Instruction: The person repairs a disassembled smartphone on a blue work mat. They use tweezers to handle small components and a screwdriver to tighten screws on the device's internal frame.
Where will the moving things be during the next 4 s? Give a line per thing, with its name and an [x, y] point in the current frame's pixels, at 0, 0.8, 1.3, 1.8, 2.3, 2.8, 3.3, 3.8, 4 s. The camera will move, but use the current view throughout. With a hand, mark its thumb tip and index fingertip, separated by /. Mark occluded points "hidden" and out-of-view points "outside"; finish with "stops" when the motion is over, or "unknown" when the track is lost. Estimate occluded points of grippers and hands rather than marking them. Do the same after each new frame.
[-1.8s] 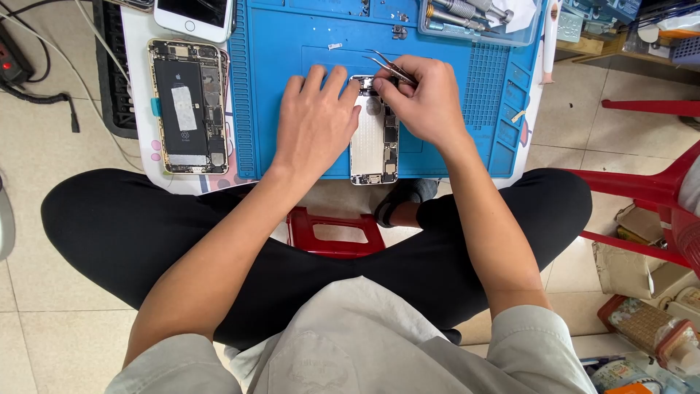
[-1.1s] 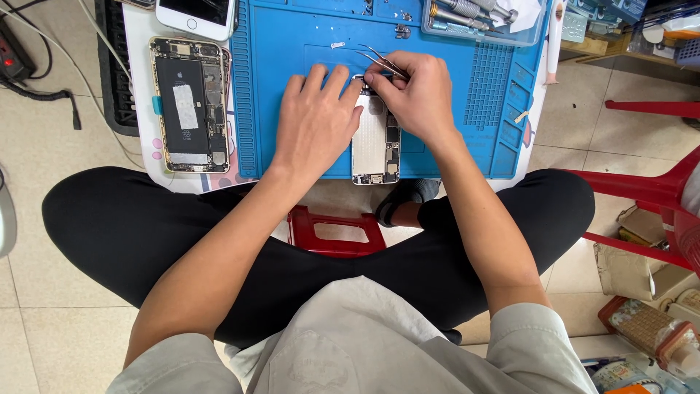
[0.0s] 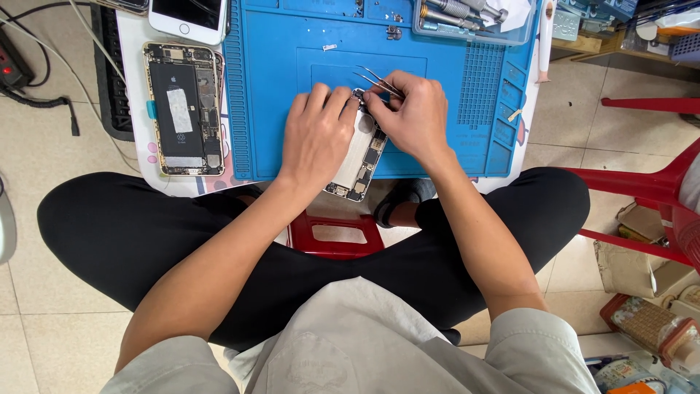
curved metal tweezers: [385, 85] [383, 86] [384, 86] [384, 84] [382, 82] [394, 78] [411, 56] [405, 21] [408, 23]
right hand: [371, 94]/[375, 100] [366, 88]/[383, 106] [368, 89]/[381, 106] [366, 89]/[379, 105] [366, 90]/[380, 105] [375, 77]/[372, 71] [424, 66]/[408, 20] [398, 21]/[395, 11] [392, 16]/[394, 6]

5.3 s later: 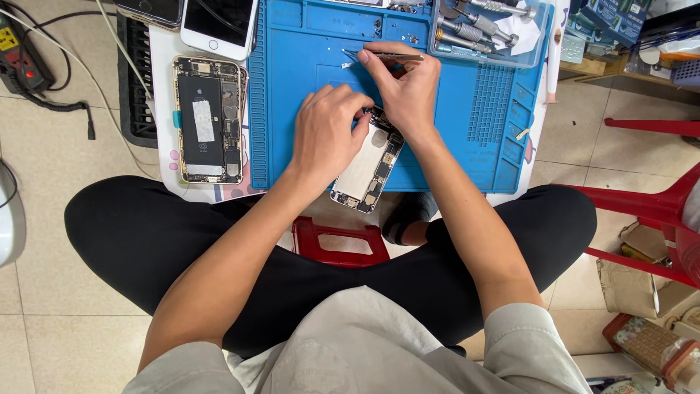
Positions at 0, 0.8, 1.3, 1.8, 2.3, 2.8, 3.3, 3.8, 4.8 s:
curved metal tweezers: [388, 57] [389, 56] [405, 79] [478, 138] [459, 171] [461, 164] [462, 149] [461, 147] [416, 125]
tiny metal phone component: hidden hidden [359, 81] [406, 125] [414, 135] [415, 139] [415, 143] [415, 143] [386, 118]
left hand: [367, 114]/[369, 106] [356, 95]/[355, 93] [355, 78]/[358, 86] [405, 128]/[407, 122] [410, 139]/[413, 135] [411, 139]/[413, 135] [413, 142]/[418, 141] [414, 143]/[418, 139] [370, 108]/[371, 109]
right hand: [362, 52]/[363, 50] [366, 54]/[364, 54] [378, 82]/[379, 80] [453, 133]/[466, 123] [437, 153]/[440, 157] [434, 151]/[436, 152] [434, 148]/[435, 143] [433, 145]/[434, 140] [403, 120]/[397, 117]

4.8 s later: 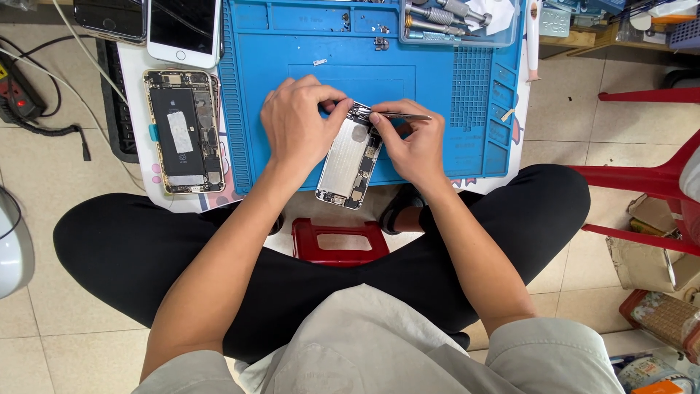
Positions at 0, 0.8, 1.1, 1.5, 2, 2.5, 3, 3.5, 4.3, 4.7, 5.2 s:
open silver phone chassis without battery: [351, 154] [351, 155] [351, 154] [352, 154] [353, 155] [351, 155] [359, 155] [357, 176] [295, 131] [297, 117] [320, 112]
curved metal tweezers: [397, 116] [397, 115] [396, 115] [438, 101] [432, 114] [445, 122] stops
silver precision screwdriver: [437, 15] [437, 15] [437, 15] [437, 15] [437, 15] [455, 3] [547, 41] [656, 229] [615, 245] [601, 262] hidden
left hand: [344, 103]/[344, 104] [345, 101]/[345, 105] [346, 101]/[347, 105] [345, 101]/[345, 105] [345, 101]/[345, 105] [351, 98]/[347, 103] [359, 99]/[357, 101] [352, 128]/[349, 127] [292, 84]/[285, 84] [298, 61]/[288, 63] [323, 60]/[316, 59]
right hand: [377, 112]/[371, 109] [378, 110]/[372, 107] [376, 111]/[370, 108] [416, 90]/[413, 83] [444, 99]/[430, 98] [464, 8]/outside [531, 46]/[547, 31] outside/[660, 198] [672, 246]/[607, 257] [655, 263]/[595, 275] outside

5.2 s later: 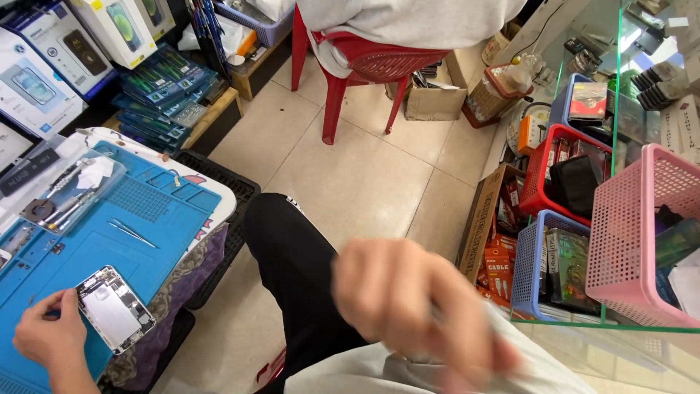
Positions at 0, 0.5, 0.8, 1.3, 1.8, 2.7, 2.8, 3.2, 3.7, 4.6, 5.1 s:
silver precision screwdriver: hidden hidden hidden hidden hidden [373, 348] [380, 351] [418, 356] [296, 232] [266, 271] [193, 219]
right hand: [514, 367]/[461, 389] outside outside [380, 207]/[378, 217] [397, 380]/[377, 386] [400, 318]/[361, 331] [400, 307]/[362, 319] [429, 275]/[392, 285] [291, 232]/[281, 217] [268, 260]/[270, 243] [194, 220]/[211, 216]

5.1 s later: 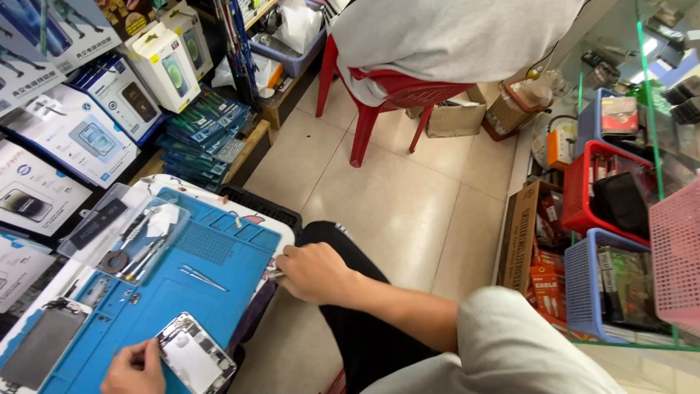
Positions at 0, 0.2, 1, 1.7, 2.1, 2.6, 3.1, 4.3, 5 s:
open silver phone chassis without battery: [196, 355] [198, 357] [214, 329] [192, 346] [188, 361] [192, 365] stops
silver precision screwdriver: [277, 275] [209, 279] [186, 260] [162, 298] [152, 317] [152, 330] [144, 335] [117, 365] [129, 357]
left hand: [152, 339]/[150, 347] [159, 343]/[157, 349] [182, 306]/[176, 311] [160, 326]/[157, 328] [150, 344]/[150, 344] [153, 350]/[151, 351] [158, 340]/[156, 345] [151, 351]/[154, 356] [159, 339]/[157, 347]
right hand: [277, 275]/[289, 269] [197, 289]/[223, 285] [174, 264]/[174, 266] [156, 311]/[155, 310] [146, 329]/[146, 328] [148, 341]/[147, 339] [145, 347]/[126, 334] [113, 364]/[115, 359] [122, 360]/[111, 361]

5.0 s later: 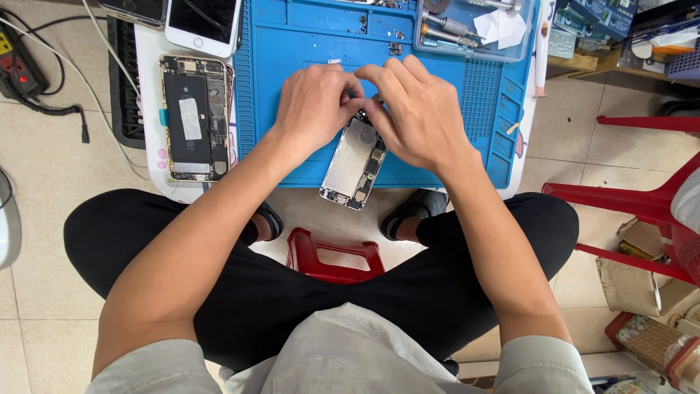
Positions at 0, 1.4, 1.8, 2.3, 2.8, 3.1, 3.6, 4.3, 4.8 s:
silver precision screwdriver: [372, 101] [369, 101] [367, 98] [389, 103] [468, 92] [433, 115] hidden hidden hidden
left hand: [366, 99]/[358, 102] [356, 104]/[360, 102] [353, 103]/[358, 100] [358, 106]/[362, 98] [359, 119]/[361, 103] [347, 131]/[359, 115] [355, 143]/[364, 124] [358, 147]/[371, 123] [354, 144]/[369, 116]
right hand: [366, 95]/[362, 80] [381, 86]/[368, 84] [374, 81]/[366, 86] [390, 88]/[386, 74] [486, 65]/[469, 63] [412, 110]/[404, 105] [387, 123]/[385, 123] [388, 119]/[388, 125] [394, 121]/[398, 123]

